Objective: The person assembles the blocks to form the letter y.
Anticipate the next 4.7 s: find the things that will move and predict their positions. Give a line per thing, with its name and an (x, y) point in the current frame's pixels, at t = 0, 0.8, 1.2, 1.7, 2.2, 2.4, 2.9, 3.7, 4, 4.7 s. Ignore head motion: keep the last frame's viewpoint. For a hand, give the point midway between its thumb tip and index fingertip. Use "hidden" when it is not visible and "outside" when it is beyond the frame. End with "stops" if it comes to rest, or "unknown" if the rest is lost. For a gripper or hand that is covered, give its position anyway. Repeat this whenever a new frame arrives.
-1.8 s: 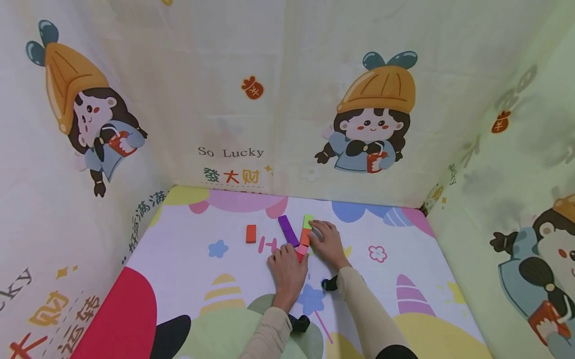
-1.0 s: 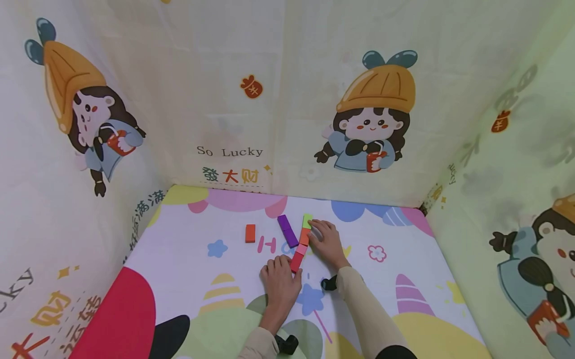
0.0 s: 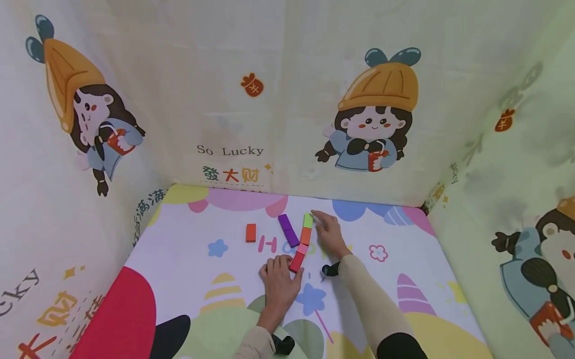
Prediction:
left hand: (296, 268) (296, 268) (296, 268) (295, 267) (296, 267) (296, 267) (295, 267) (293, 263) (288, 254) (289, 238)

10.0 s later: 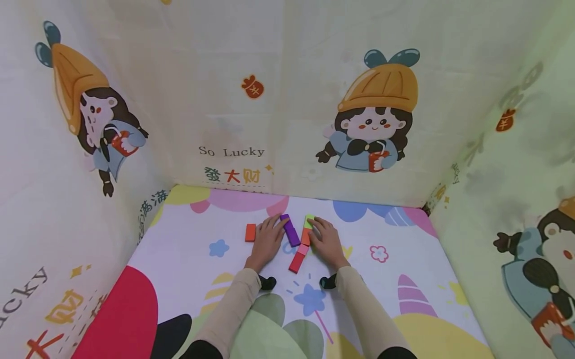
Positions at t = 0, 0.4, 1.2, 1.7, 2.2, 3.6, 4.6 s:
left hand: (286, 227) (286, 225) (290, 228) (290, 230) (290, 229) (252, 231) (251, 236)

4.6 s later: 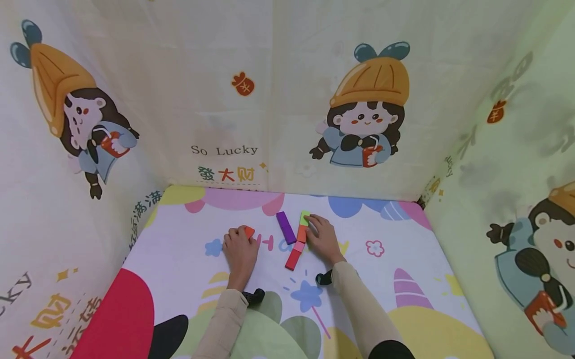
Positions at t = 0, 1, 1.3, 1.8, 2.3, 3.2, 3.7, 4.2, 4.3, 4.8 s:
orange-salmon rectangular block: (248, 231) (262, 260) (272, 267) (283, 276) stops
left hand: (246, 235) (263, 262) (274, 271) (285, 280) stops

